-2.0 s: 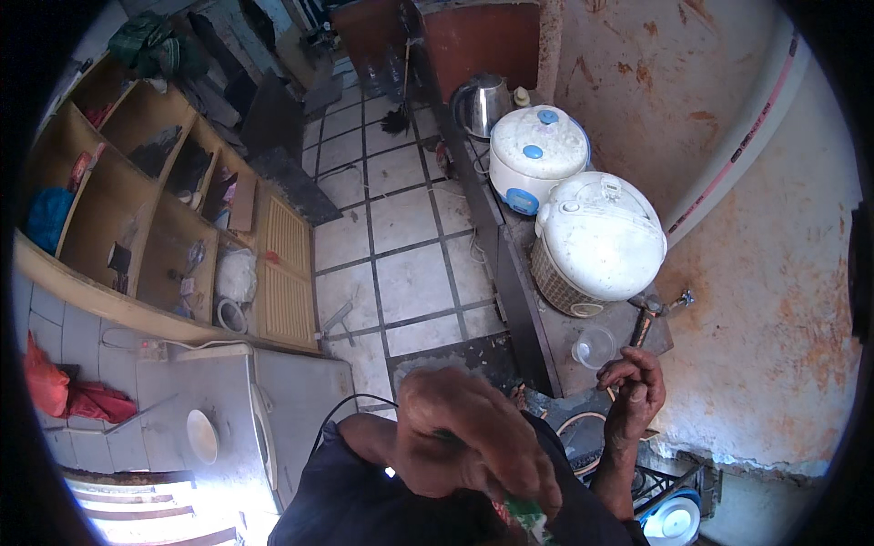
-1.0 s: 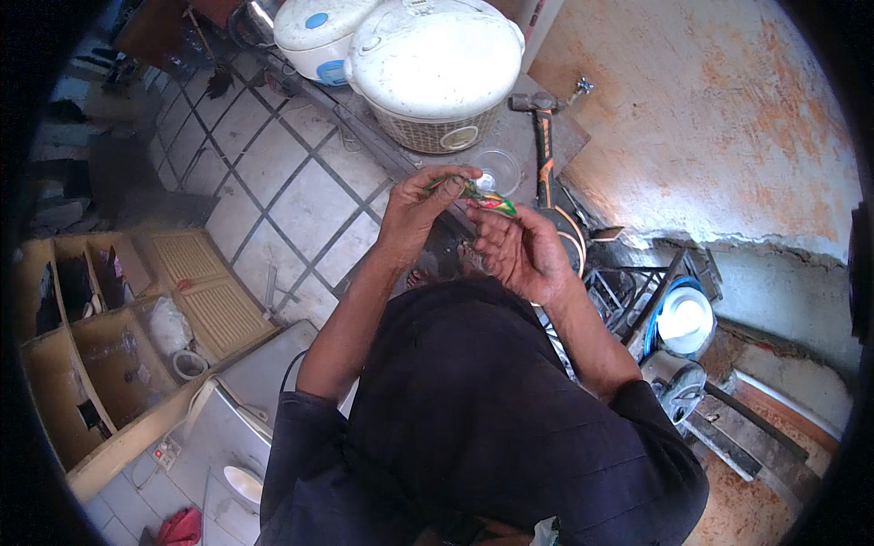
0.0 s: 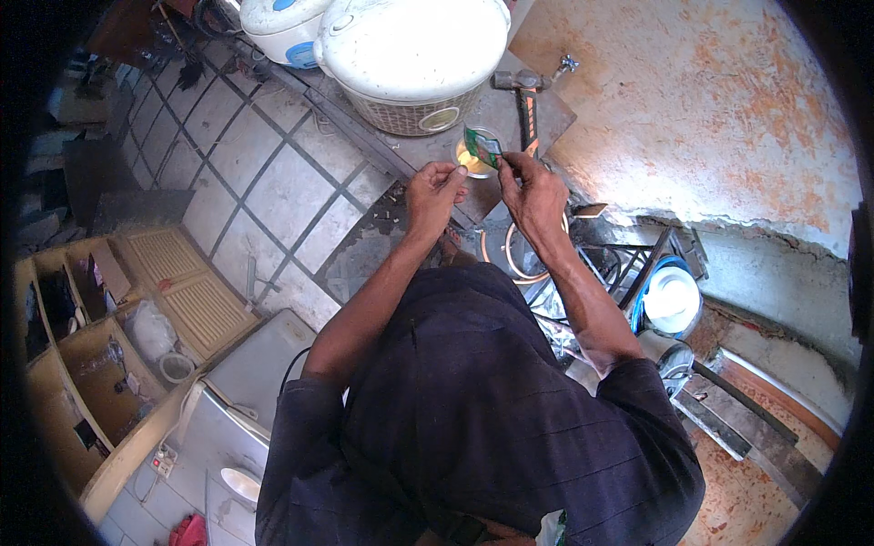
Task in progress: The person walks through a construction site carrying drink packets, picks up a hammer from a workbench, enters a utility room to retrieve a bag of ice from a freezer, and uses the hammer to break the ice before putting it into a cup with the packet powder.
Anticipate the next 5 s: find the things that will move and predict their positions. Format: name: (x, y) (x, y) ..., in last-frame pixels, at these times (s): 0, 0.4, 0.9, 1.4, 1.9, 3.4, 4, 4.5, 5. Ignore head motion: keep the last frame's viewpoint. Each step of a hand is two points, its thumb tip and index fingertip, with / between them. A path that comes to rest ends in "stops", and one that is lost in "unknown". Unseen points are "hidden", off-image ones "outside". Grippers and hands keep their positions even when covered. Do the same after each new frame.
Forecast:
green drink powder packet: (483, 147) (477, 153) (480, 149) (478, 154) (480, 143) (491, 143) (550, 93) (550, 93) hidden
grey chest freezer lid: (218, 457) (218, 457) (218, 457) (218, 457) (218, 457) (218, 457) (218, 457) (218, 457) (262, 495)
left hand: (464, 169)/(458, 168) (463, 174)/(461, 178) (460, 172)/(461, 178) (460, 173)/(461, 180) (464, 169)/(463, 174) (340, 319)/(353, 316) (364, 351)/(366, 347) (305, 458)/(304, 468) (291, 434)/(276, 440)
right hand: (505, 164)/(511, 160) (502, 170)/(508, 167) (502, 172)/(506, 169) (500, 172)/(505, 167) (507, 168)/(511, 163) (519, 158)/(521, 151) (577, 96)/(582, 90) (308, 280)/(312, 248) (250, 464)/(252, 454)

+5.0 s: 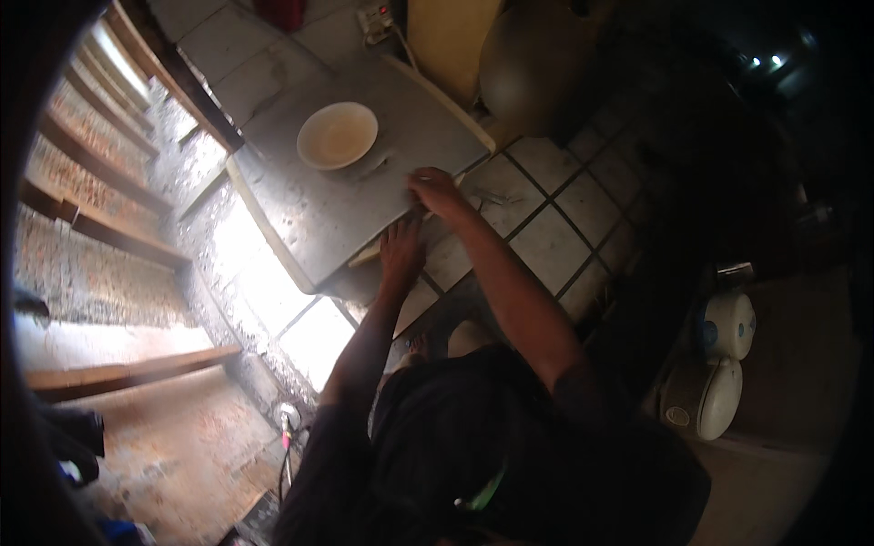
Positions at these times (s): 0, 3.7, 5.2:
clear plastic bag of ice: hidden (475, 109) (648, 340)
grey chest freezer lid: (358, 171) hidden (413, 146)
right hand: (407, 177)/(410, 181) (464, 114)/(468, 106) (636, 364)/(659, 355)

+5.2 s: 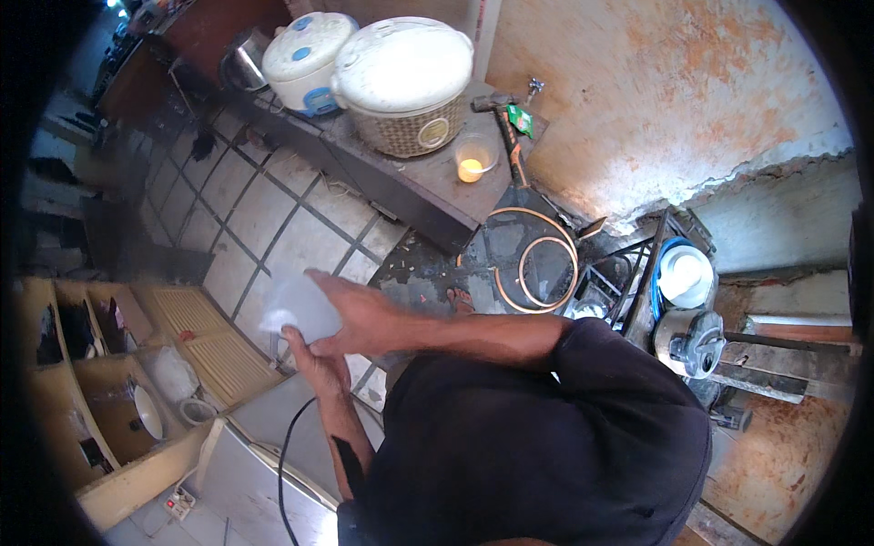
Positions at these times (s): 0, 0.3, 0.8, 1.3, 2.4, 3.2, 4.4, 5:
hammer with black and orange handle: (507, 134) (507, 134) (504, 126) (544, 122) (398, 209) (490, 70) (476, 121) (415, 216)
clear plastic bag of ice: (299, 308) (384, 257) (394, 251) (395, 226) (329, 230) (322, 241) (326, 258) (352, 262)
left hand: (278, 335)/(293, 301) (337, 259)/(366, 236) (351, 242)/(382, 228) (349, 214)/(393, 199) (288, 223)/(330, 198) (277, 237)/(324, 209) (271, 258)/(330, 224) (297, 249)/(356, 228)
right hand: (324, 347)/(314, 278) (507, 125)/(511, 118) (502, 129)/(513, 128) (538, 126)/(540, 130) (410, 240)/(413, 214) (458, 143)/(462, 163) (452, 177)/(459, 174) (413, 249)/(416, 232)

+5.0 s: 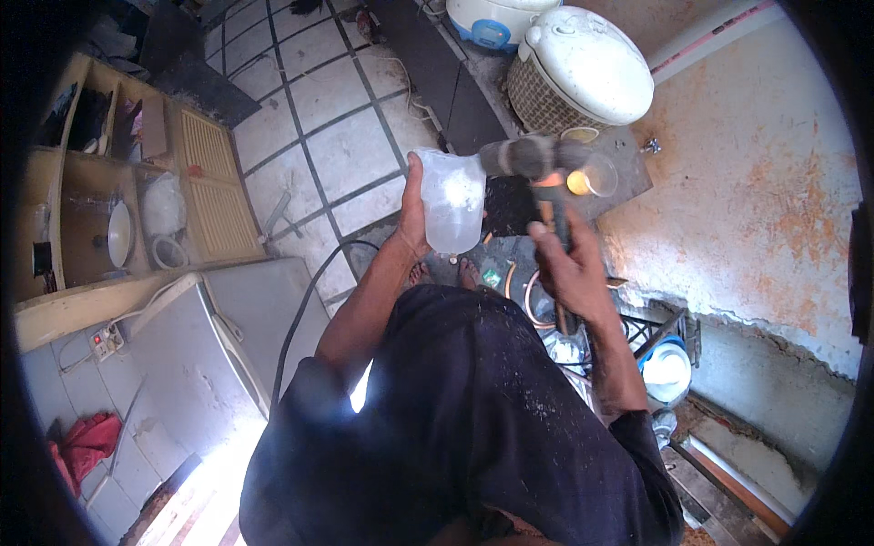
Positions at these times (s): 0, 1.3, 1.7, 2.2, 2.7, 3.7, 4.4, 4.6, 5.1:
hammer with black and orange handle: (549, 202) (697, 204) (648, 193) (620, 171) stops
clear plastic bag of ice: (452, 201) (456, 205) (479, 207) (511, 209) (531, 212) (503, 310) (504, 288) (507, 283) (512, 292)
left hand: (407, 155)/(471, 171) (418, 163)/(467, 161) (444, 161)/(499, 173) (475, 151)/(530, 177) (532, 204)/(537, 186) (501, 320)/(520, 298) (504, 308)/(523, 261) (508, 311)/(526, 249) (524, 309)/(542, 254)
right hand: (538, 232)/(539, 216) (677, 210)/(671, 226) (638, 201)/(646, 207) (612, 177)/(624, 179) (597, 206)/(601, 174) (535, 329)/(523, 294) (534, 315)/(535, 303) (540, 325)/(546, 301) (545, 300)/(530, 274)

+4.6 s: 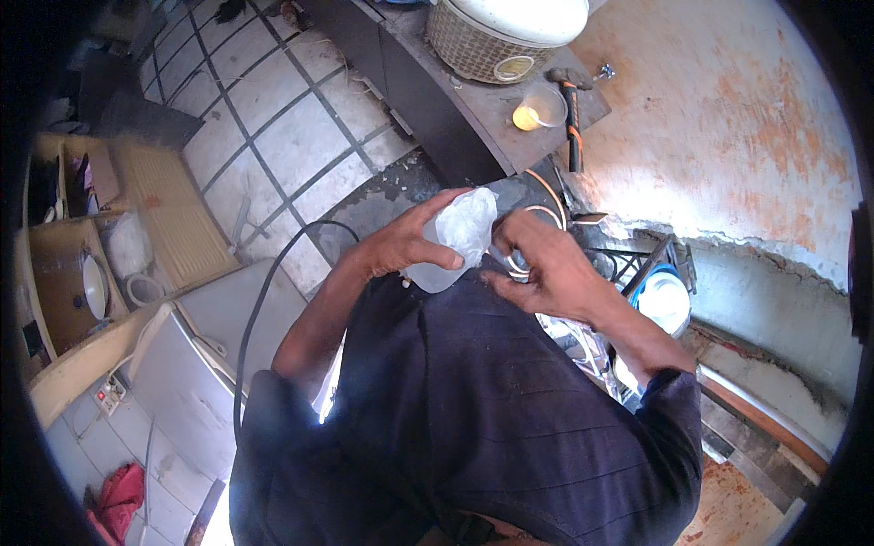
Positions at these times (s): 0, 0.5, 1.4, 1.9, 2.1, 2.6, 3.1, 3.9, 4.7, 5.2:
clear plastic bag of ice: (455, 238) (461, 245) (489, 154) (489, 148) (498, 149) (503, 144) (521, 156) (558, 141) (574, 158) (576, 162)
left hand: (459, 267)/(472, 197) (478, 262)/(491, 199) (508, 179)/(492, 121) (507, 170)/(490, 117) (514, 169)/(502, 121) (514, 138)/(506, 120) (532, 124)/(535, 137) (551, 107)/(580, 134) (576, 132)/(591, 152) (573, 132)/(582, 150)
right hand: (497, 277)/(497, 249) (498, 248)/(473, 222) (550, 104)/(554, 84) (534, 126)/(542, 99) (535, 127)/(548, 91) (576, 105)/(584, 79) (548, 141)/(542, 107) (575, 126)/(567, 127) (599, 126)/(589, 126) (597, 147)/(589, 136)

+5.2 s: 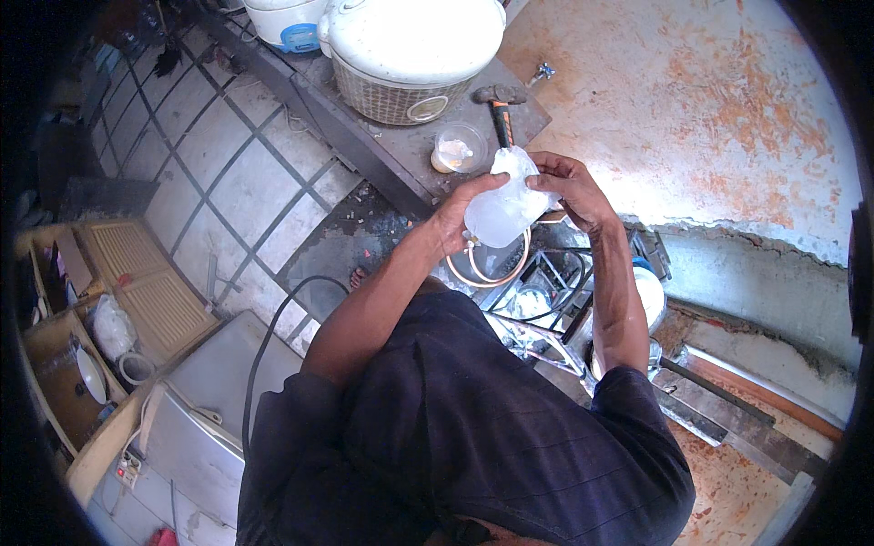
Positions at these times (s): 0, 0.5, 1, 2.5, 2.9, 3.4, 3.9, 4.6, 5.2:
hammer with black and orange handle: (501, 120) (501, 120) (501, 120) (501, 120) (501, 120) (501, 120) (505, 123) (518, 209) (604, 197)
clear plastic bag of ice: (508, 201) (499, 177) (495, 166) (478, 167) (458, 161) (482, 163) (403, 193) (418, 162) (389, 168)
left hand: (498, 172)/(515, 182) (472, 144)/(515, 157) (458, 138)/(512, 146) (499, 197)/(477, 139) (478, 186)/(443, 139) (458, 148)/(501, 164) (375, 177)/(413, 180) (418, 149)/(438, 150) (391, 162)/(401, 153)
right hand: (529, 182)/(521, 166) (520, 141)/(514, 145) (511, 126)/(512, 130) (529, 153)/(521, 132) (544, 140)/(538, 135) (547, 135)/(548, 129) (508, 149)/(519, 145) (515, 257)/(509, 264) (586, 237)/(564, 246)

